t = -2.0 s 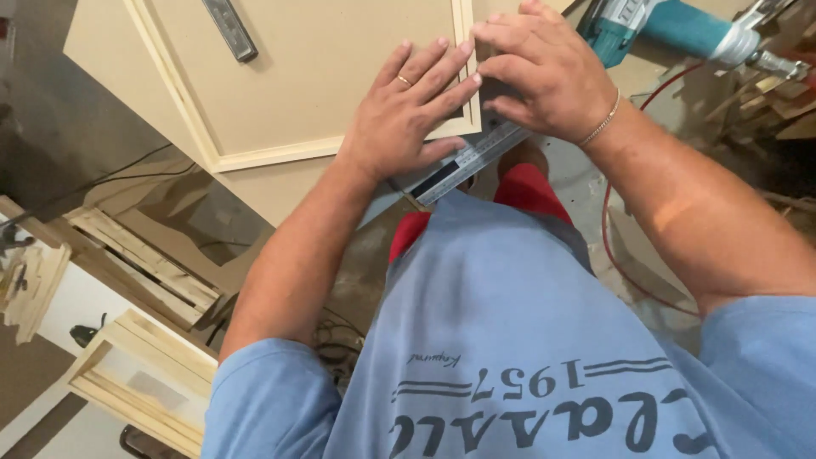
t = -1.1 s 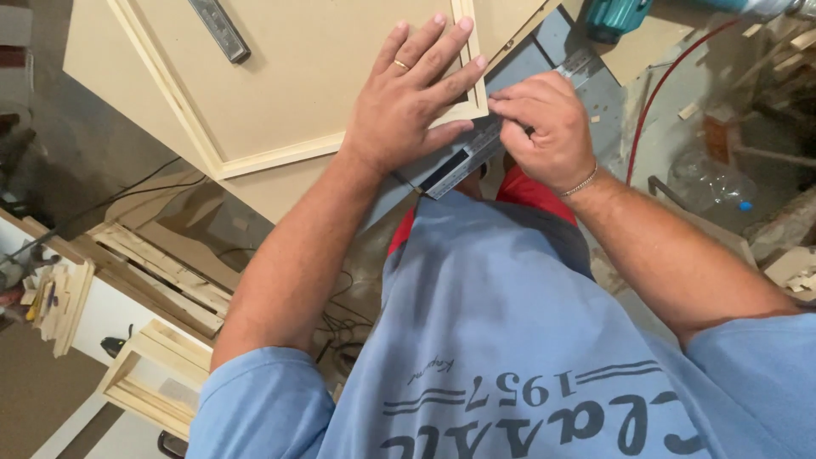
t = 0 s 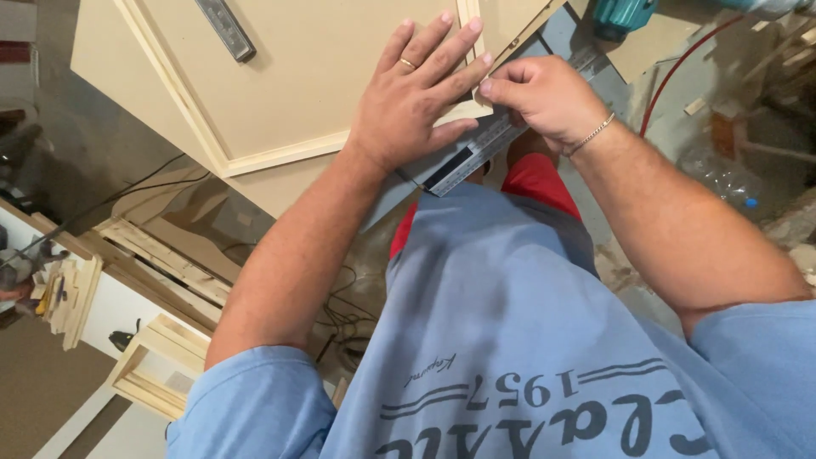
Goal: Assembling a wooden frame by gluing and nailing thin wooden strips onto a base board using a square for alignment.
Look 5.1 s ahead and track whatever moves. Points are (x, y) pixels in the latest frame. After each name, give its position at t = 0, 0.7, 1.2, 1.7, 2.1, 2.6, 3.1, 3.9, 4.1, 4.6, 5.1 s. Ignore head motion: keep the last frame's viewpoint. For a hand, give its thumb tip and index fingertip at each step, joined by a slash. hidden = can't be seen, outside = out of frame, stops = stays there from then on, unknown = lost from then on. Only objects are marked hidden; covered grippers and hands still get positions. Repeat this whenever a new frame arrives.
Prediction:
right hand: (479, 89)/(486, 99) (479, 92)/(492, 99) (516, 83)/(497, 75) (511, 104)/(492, 106) (522, 115)/(496, 102) (535, 117)/(523, 121) (518, 126)/(486, 116) (486, 109)/(465, 97) (488, 111)/(469, 98) (514, 105)/(487, 103) (519, 111)/(495, 114)

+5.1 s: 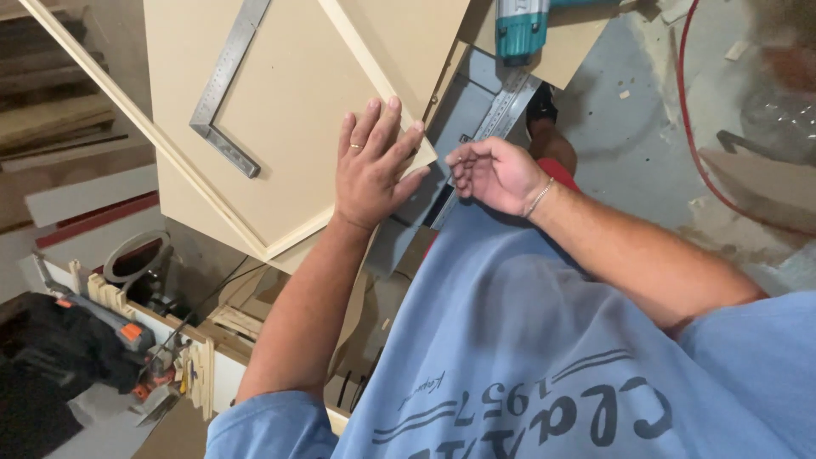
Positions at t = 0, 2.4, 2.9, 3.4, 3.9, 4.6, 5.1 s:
teal and silver pneumatic nail gun: (525, 18) (787, 9) (579, 138) (545, 132) (534, 132) stops
right hand: (475, 148)/(452, 158) (730, 44)/(726, 39) (567, 152)/(573, 172) (538, 141)/(520, 159) (531, 144)/(511, 162) (532, 147)/(513, 165) (532, 149)/(534, 172)

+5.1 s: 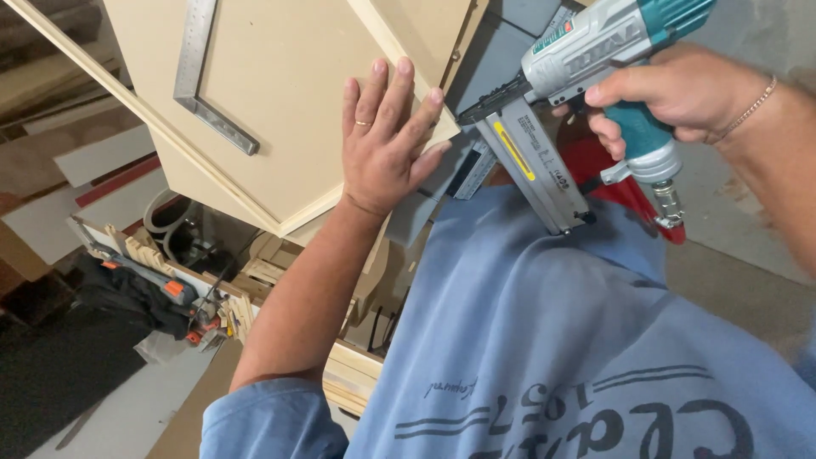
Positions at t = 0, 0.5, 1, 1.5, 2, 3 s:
teal and silver pneumatic nail gun: (589, 84) (591, 86) (592, 90) (593, 93) (606, 88) outside
left hand: (450, 149)/(440, 92) (450, 151)/(440, 92) (450, 152)/(441, 94) (449, 151)/(440, 92) (449, 151)/(438, 93) (451, 152)/(424, 66)
right hand: (589, 98)/(589, 128) (586, 98)/(561, 119) (588, 104)/(562, 128) (590, 107)/(558, 129) (605, 106)/(596, 120) outside

